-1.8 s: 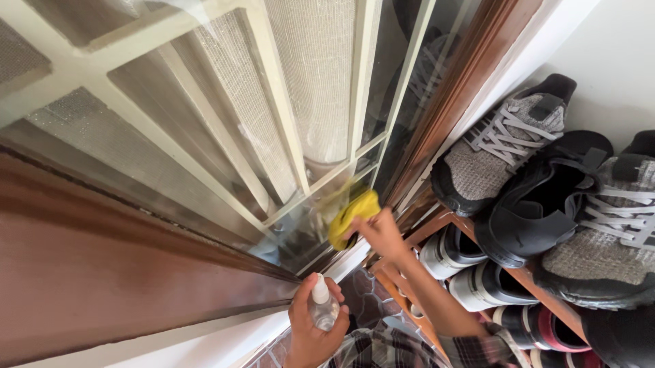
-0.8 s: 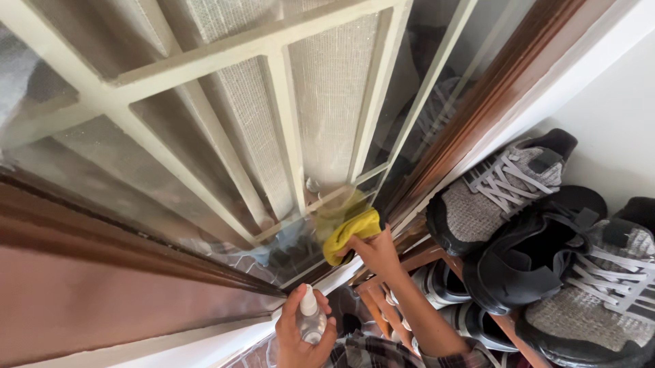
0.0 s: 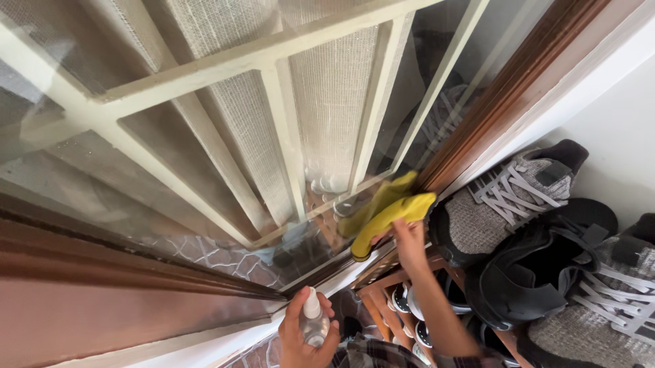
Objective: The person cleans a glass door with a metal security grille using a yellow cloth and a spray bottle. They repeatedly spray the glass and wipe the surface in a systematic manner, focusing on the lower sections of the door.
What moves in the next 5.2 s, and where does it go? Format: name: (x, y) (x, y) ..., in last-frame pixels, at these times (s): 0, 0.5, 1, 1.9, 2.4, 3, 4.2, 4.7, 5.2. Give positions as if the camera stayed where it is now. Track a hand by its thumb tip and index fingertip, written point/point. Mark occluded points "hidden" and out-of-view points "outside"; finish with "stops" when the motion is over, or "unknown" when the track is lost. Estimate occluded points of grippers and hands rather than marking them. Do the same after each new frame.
yellow cloth: (391, 218) (386, 221) (394, 212) (399, 211) (400, 211) (397, 210) (361, 234) (352, 232) (354, 229)
small clear spray bottle: (314, 319) (315, 318) (314, 320) (357, 274) (347, 274) (356, 283) (326, 296) (316, 304) (306, 308)
left hand: (334, 322)/(308, 287) (335, 321)/(308, 285) (334, 324)/(308, 287) (370, 278)/(356, 243) (364, 281)/(342, 242) (372, 289)/(351, 250) (346, 299)/(316, 263) (337, 306)/(304, 271) (329, 309)/(293, 276)
right hand: (394, 215)/(385, 218) (392, 214)/(383, 210) (398, 208)/(384, 211) (396, 210)/(389, 219) (395, 209)/(386, 218) (390, 217)/(389, 215) (355, 235)/(355, 240) (346, 232)/(345, 237) (352, 229)/(347, 231)

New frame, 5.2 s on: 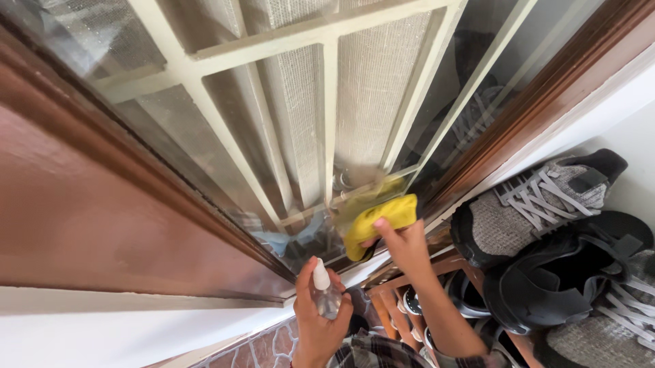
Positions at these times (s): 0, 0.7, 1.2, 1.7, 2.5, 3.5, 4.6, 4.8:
yellow cloth: (379, 222) (365, 228) (368, 235) (343, 244) (337, 244) (330, 247) (338, 240) (341, 239)
small clear spray bottle: (325, 291) (321, 299) (313, 303) (307, 301) (304, 300) (303, 303) (307, 310) (308, 314)
left hand: (346, 296)/(315, 259) (342, 302)/(311, 265) (334, 306)/(302, 270) (328, 304)/(296, 269) (326, 303)/(294, 268) (325, 305)/(293, 270) (329, 310)/(294, 277) (330, 313)/(295, 281)
right hand: (377, 221)/(371, 223) (364, 227)/(358, 228) (365, 234)/(363, 234) (337, 249)/(334, 248) (331, 249)/(328, 251) (323, 253)/(322, 254) (332, 244)/(329, 244) (334, 240)/(333, 241)

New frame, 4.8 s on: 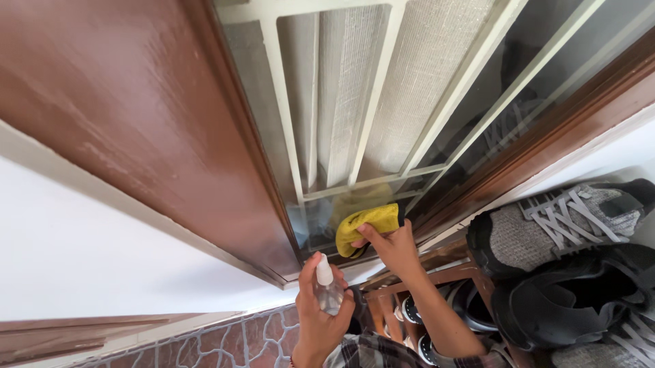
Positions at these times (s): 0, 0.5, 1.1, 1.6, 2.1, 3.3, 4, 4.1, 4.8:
yellow cloth: (366, 224) (368, 233) (369, 237) (372, 241) (372, 238) (321, 246) (314, 248) (315, 261) (317, 264)
small clear spray bottle: (327, 286) (325, 277) (328, 277) (328, 278) (329, 275) (287, 313) (278, 326) stops
left hand: (348, 291)/(320, 253) (342, 281)/(321, 245) (344, 282)/(323, 247) (345, 280)/(322, 246) (345, 279)/(325, 244) (311, 311)/(274, 282) (302, 325)/(267, 294) (301, 327)/(266, 295) (305, 327)/(273, 295)
right hand: (360, 224)/(358, 225) (361, 233)/(359, 233) (361, 239)/(360, 236) (363, 243)/(360, 241) (363, 240)/(360, 239) (310, 256)/(314, 262) (304, 252)/(306, 264) (306, 262)/(308, 264) (308, 265)/(311, 265)

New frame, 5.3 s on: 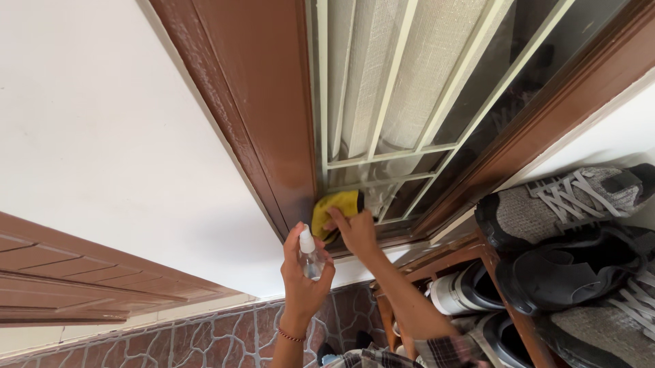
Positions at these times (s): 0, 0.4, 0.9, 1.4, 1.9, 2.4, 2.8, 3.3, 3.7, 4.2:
yellow cloth: (336, 209) (350, 202) (362, 211) (355, 216) (355, 206) (384, 193) (378, 213) (375, 201) (409, 196) (411, 193)
small clear spray bottle: (310, 254) (313, 255) (312, 256) (316, 250) (325, 249) (328, 250) (330, 251) (329, 253) (347, 239) (367, 218)
left hand: (328, 258)/(304, 224) (330, 262)/(307, 226) (329, 263)/(305, 226) (334, 258)/(311, 222) (342, 256)/(318, 219) (345, 258)/(323, 220) (345, 260)/(325, 222) (345, 261)/(324, 224) (360, 247)/(346, 212) (378, 230)/(364, 193)
right hand: (330, 210)/(331, 220) (345, 205)/(343, 211) (355, 210)/(354, 212) (349, 216)/(350, 217) (351, 208)/(350, 209) (380, 192)/(377, 194) (374, 214)/(374, 216) (372, 202)/(371, 202) (406, 197)/(404, 199) (407, 193)/(405, 195)

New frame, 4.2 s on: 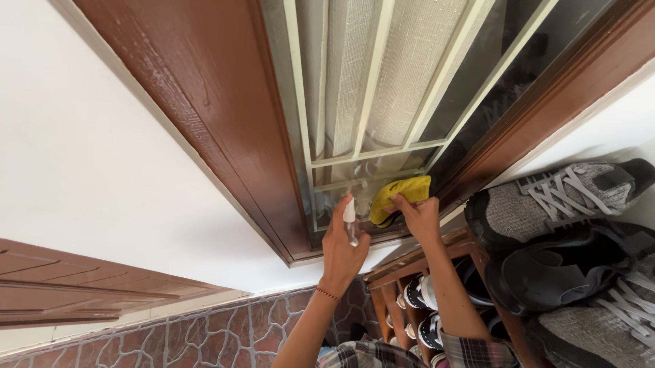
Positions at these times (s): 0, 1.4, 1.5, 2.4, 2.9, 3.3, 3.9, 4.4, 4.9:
yellow cloth: (398, 194) (376, 209) (386, 199) (371, 200) (390, 203) (367, 209) (384, 196) (418, 185) (411, 203)
small clear spray bottle: (351, 222) (326, 263) (329, 263) (336, 266) (339, 268) (342, 265) (347, 265) (349, 267) (344, 267)
left hand: (363, 233)/(348, 196) (341, 271)/(321, 233) (344, 272)/(325, 233) (352, 275)/(334, 235) (353, 276)/(338, 237) (357, 275)/(341, 235) (361, 275)/(345, 235) (365, 277)/(349, 237) (359, 276)/(343, 237)
right hand: (394, 194)/(392, 196) (371, 211)/(371, 217) (380, 199)/(378, 201) (367, 200)/(366, 200) (386, 202)/(385, 203) (362, 212)/(369, 215) (379, 199)/(385, 201) (415, 188)/(411, 191) (410, 202)/(407, 208)

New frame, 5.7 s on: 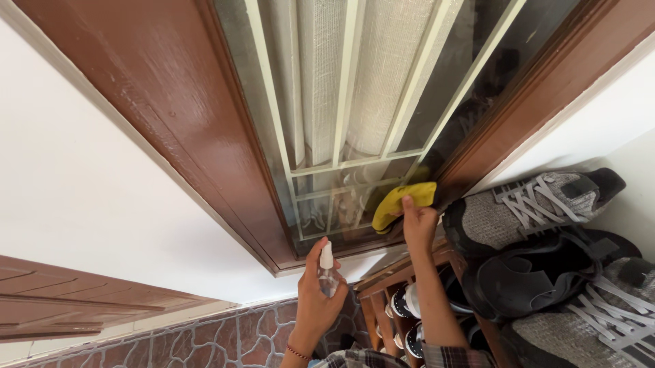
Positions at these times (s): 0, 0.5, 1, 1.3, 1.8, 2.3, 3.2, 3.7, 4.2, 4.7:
yellow cloth: (401, 200) (393, 209) (381, 209) (399, 209) (391, 214) (378, 211) (385, 215) (387, 208) (391, 210) (392, 211)
right hand: (406, 196)/(398, 207) (395, 206)/(390, 219) (382, 209)/(378, 215) (403, 207)/(394, 215) (394, 212)/(389, 226) (380, 212)/(380, 214) (386, 214)/(381, 223) (386, 206)/(383, 211) (390, 209)/(385, 214) (391, 209)/(386, 219)

